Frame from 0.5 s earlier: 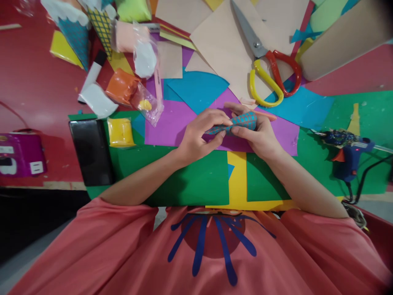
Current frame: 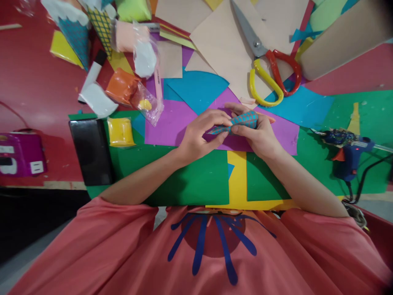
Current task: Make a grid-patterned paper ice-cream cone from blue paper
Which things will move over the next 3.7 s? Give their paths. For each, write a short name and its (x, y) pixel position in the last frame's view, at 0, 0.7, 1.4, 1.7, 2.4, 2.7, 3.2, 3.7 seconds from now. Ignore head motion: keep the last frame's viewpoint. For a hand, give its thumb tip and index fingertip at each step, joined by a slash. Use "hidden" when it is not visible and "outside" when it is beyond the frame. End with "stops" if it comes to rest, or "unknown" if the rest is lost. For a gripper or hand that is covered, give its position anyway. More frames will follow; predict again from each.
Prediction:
left hand: (229, 133)/(232, 127) (229, 132)/(228, 127) (229, 133)/(225, 128) (229, 132)/(225, 126) (229, 134)/(222, 128) (229, 134)/(219, 129) (230, 134)/(218, 130) (216, 116)/(211, 125)
right hand: (227, 128)/(226, 110) (229, 126)/(228, 108) (230, 124)/(228, 108) (232, 124)/(229, 108) stops

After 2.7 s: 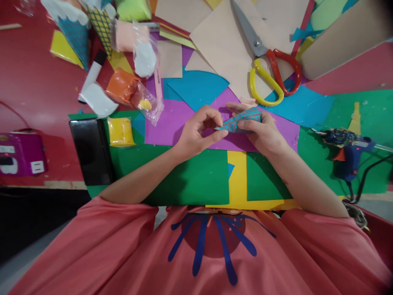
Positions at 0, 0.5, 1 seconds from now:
left hand: (230, 133)/(219, 128) (230, 134)/(218, 129) (216, 116)/(211, 124)

